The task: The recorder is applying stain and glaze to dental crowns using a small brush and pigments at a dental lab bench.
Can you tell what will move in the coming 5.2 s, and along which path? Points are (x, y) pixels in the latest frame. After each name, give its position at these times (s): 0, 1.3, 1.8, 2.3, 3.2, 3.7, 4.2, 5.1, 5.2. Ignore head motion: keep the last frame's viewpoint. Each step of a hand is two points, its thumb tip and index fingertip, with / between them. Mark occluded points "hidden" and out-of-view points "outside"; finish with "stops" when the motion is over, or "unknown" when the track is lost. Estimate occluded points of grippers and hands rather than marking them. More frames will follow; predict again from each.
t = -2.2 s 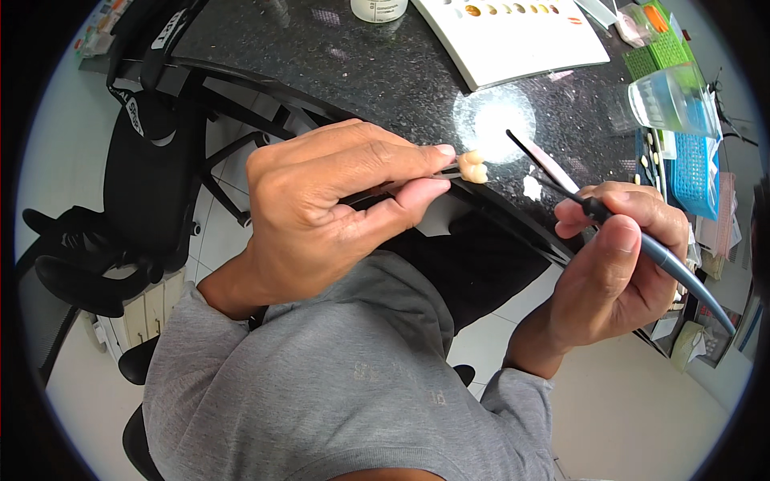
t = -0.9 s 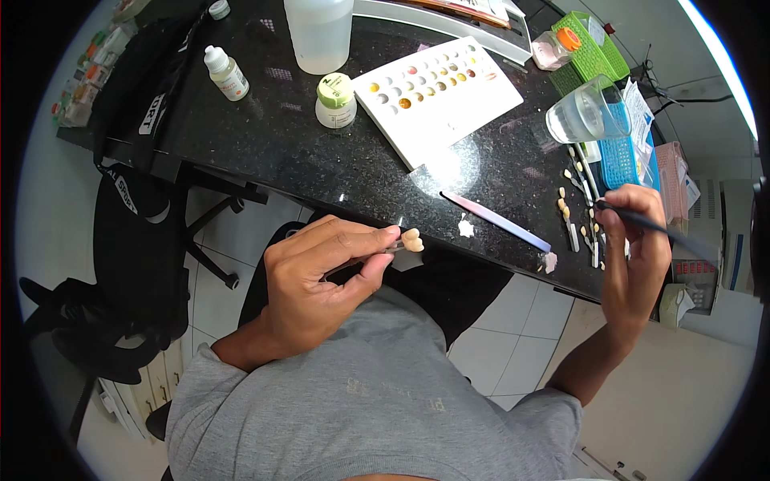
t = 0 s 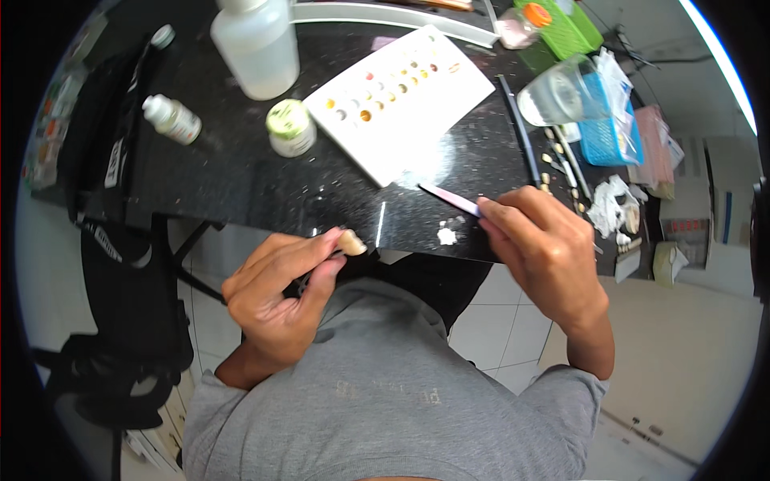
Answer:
dental crowns clamped in metal forceps: (349, 243) (346, 258) (349, 247) (341, 276) (346, 279) stops
pink and lavender mixing spatula: (469, 207) (471, 311) (473, 321) (520, 107) (494, 92) (456, 139) (465, 147) stops
left hand: (328, 258)/(330, 238) (329, 264)/(335, 243) (338, 262)/(334, 236) (334, 279)/(333, 248) (332, 279)/(336, 250) (335, 283)/(333, 254) (336, 280)/(333, 251) (338, 286)/(333, 255) (338, 287)/(333, 256)
right hand: (495, 228)/(493, 214) (487, 312)/(485, 316) (490, 323)/(488, 328) (549, 152)/(545, 126) (527, 127)/(519, 105) (508, 181)/(490, 145) (508, 191)/(490, 149) (507, 201)/(485, 162) (508, 199)/(488, 160)

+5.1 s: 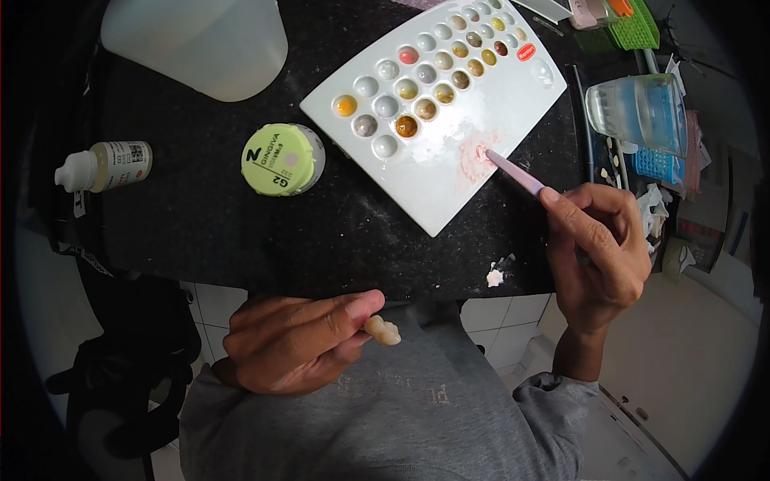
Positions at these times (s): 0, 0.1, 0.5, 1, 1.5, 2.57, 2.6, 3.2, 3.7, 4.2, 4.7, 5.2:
pink and lavender mixing spatula: (537, 189) (541, 192) (535, 191) (556, 182) (584, 122) (570, 85) (566, 84) (565, 65) (559, 58) (565, 189) (538, 193) (534, 192)
left hand: (367, 327)/(364, 304) (367, 327)/(364, 304) (366, 327)/(362, 308) (360, 325)/(359, 306) (360, 329)/(361, 305) (361, 331)/(362, 306) (361, 332)/(362, 306) (358, 324)/(361, 302) (361, 322)/(364, 300) (368, 315)/(370, 289) (368, 320)/(365, 292) (363, 321)/(366, 296)
right hand: (559, 226)/(552, 190) (561, 224)/(556, 188) (559, 226)/(553, 188) (583, 215)/(585, 180) (605, 156)/(607, 128) (607, 124)/(595, 92) (605, 123)/(591, 91) (615, 97)/(595, 68) (609, 89)/(593, 62) (577, 214)/(583, 180) (555, 221)/(554, 190) (550, 218)/(551, 186)

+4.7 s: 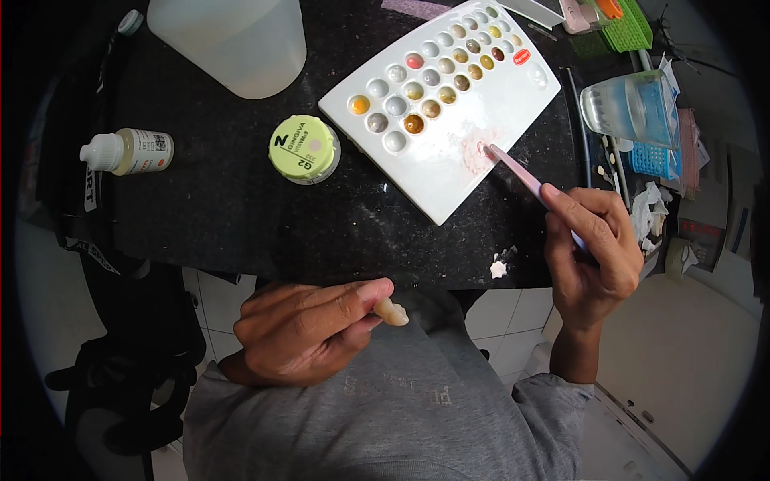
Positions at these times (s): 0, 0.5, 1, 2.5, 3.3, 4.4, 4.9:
dental crowns clamped in metal forceps: (390, 311) (390, 314) (388, 312) (340, 278) (228, 240) (427, 296) (411, 302)
pink and lavender mixing spatula: (538, 189) (535, 188) (534, 187) hidden hidden (741, 293) (706, 373)
brown glass bottle: hidden hidden hidden hidden hidden (691, 251) (589, 337)
dropper with red cap and white bulb: hidden hidden hidden hidden hidden (731, 257) (686, 332)
left hand: (378, 310)/(376, 281) (373, 311)/(377, 284) (373, 310)/(376, 284) (343, 298)/(340, 277) (215, 272)/(249, 249) (532, 339)/(544, 278) (544, 392)/(534, 259)

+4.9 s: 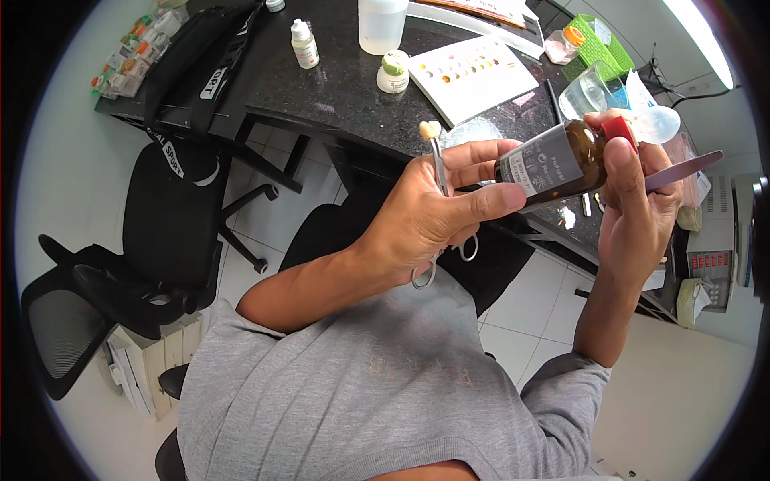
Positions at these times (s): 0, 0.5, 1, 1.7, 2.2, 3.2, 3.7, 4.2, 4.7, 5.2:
dental crowns clamped in metal forceps: (431, 132) (382, 132) (351, 142) (328, 162) (325, 165) (320, 170) (312, 164) (313, 157) (309, 135) (318, 122)
pink and lavender mixing spatula: (676, 174) (676, 126) (644, 125) (636, 71) (617, 58) (576, 33) (649, 62) (624, 84) (584, 90) (588, 73)
brown glass bottle: (551, 165) (503, 167) (466, 169) (433, 183) (432, 185) (430, 194) (420, 179) (429, 175) (434, 142) (449, 121)
dropper with red cap and white bulb: (620, 135) (575, 141) (548, 132) (563, 72) (547, 66) (504, 52) (580, 65) (502, 127) (493, 99) (504, 75)
left hand: (524, 191)/(513, 152) (471, 180)/(474, 158) (425, 185)/(431, 159) (397, 196)/(403, 166) (396, 199)/(402, 169) (393, 209)/(401, 171) (381, 196)/(391, 165) (388, 195)/(398, 156) (392, 173)/(400, 128) (407, 151)/(413, 111)
right hand: (614, 140)/(598, 122) (635, 112)/(594, 81) (588, 122)/(580, 100) (585, 62)/(593, 54) (566, 54)/(574, 46) (523, 39)/(536, 33) (604, 47)/(597, 39) (553, 111)/(551, 62) (489, 123)/(501, 98) (497, 74)/(505, 80)

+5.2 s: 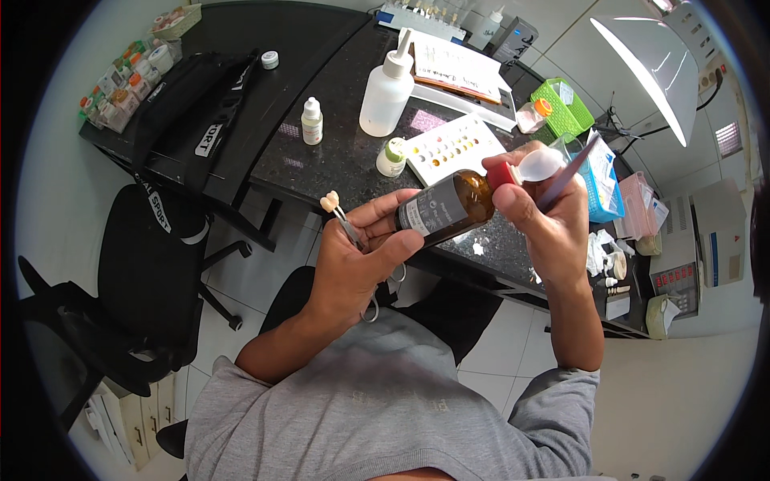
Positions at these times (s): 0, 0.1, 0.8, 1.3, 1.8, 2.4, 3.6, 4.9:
dental crowns clamped in metal forceps: (331, 203) (332, 200) (397, 249) (402, 260) (410, 263) (416, 270) (417, 258) (418, 259)
pink and lavender mixing spatula: (568, 174) (561, 166) (499, 60) (481, 70) (480, 166) (464, 171) (498, 204) (499, 200)
brown glass bottle: (446, 206) (446, 202) (444, 105) (435, 100) (419, 118) stops
dropper with red cap and white bulb: (503, 177) (501, 166) (462, 72) (448, 68) hidden hidden hidden hidden
left hand: (415, 236)/(414, 194) (419, 229)/(415, 189) (413, 278)/(402, 272) (390, 275)/(393, 277) (401, 265)/(407, 259) (407, 277)/(416, 267) (418, 279)/(423, 264) (417, 281)/(423, 264)
right hand: (501, 182)/(500, 177) (498, 174)/(495, 173) (447, 77)/(470, 86) (432, 75)/(449, 72) (494, 167)/(488, 154) (482, 174)/(475, 160) (508, 210)/(502, 195) (508, 205)/(502, 192)

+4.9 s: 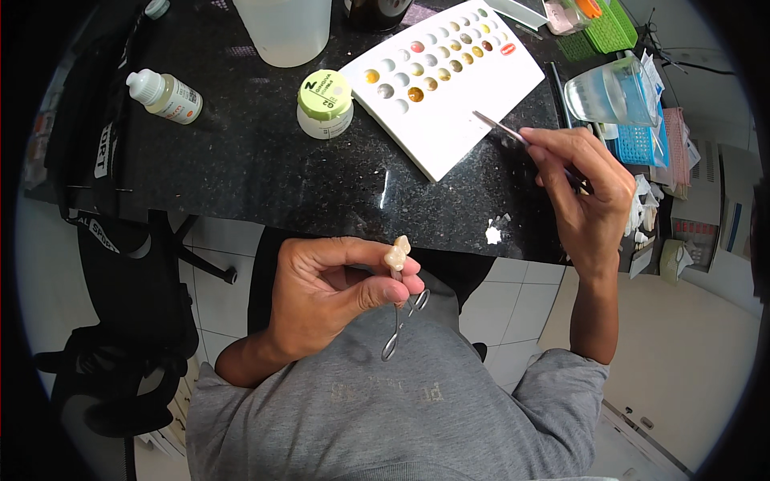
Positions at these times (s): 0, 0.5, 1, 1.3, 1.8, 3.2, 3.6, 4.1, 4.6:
dental crowns clamped in metal forceps: (397, 255) (398, 254) (398, 253) (398, 254) (400, 252) (408, 223) (421, 232) (390, 264) (380, 263)
dark blue fine brush: (562, 106) (562, 106) (562, 106) (562, 106) (562, 106) hidden (624, 247) (589, 202) (573, 197)
pink and lavender mixing spatula: (521, 139) (518, 148) (519, 149) (522, 143) (515, 146) (548, 126) stops
left hand: (398, 293)/(405, 261) (398, 293)/(406, 261) (398, 291)/(405, 261) (399, 292)/(406, 260) (401, 290)/(407, 260) (407, 276)/(414, 248) (416, 277)/(421, 255) (415, 292)/(421, 272) (415, 286)/(419, 272)
right hand: (536, 152)/(528, 132) (535, 161)/(528, 140) (537, 162)/(532, 137) (533, 160)/(528, 135) (537, 175)/(528, 144) (607, 159)/(621, 134) (608, 198)/(618, 164) (548, 164)/(559, 159) (538, 172)/(547, 163)

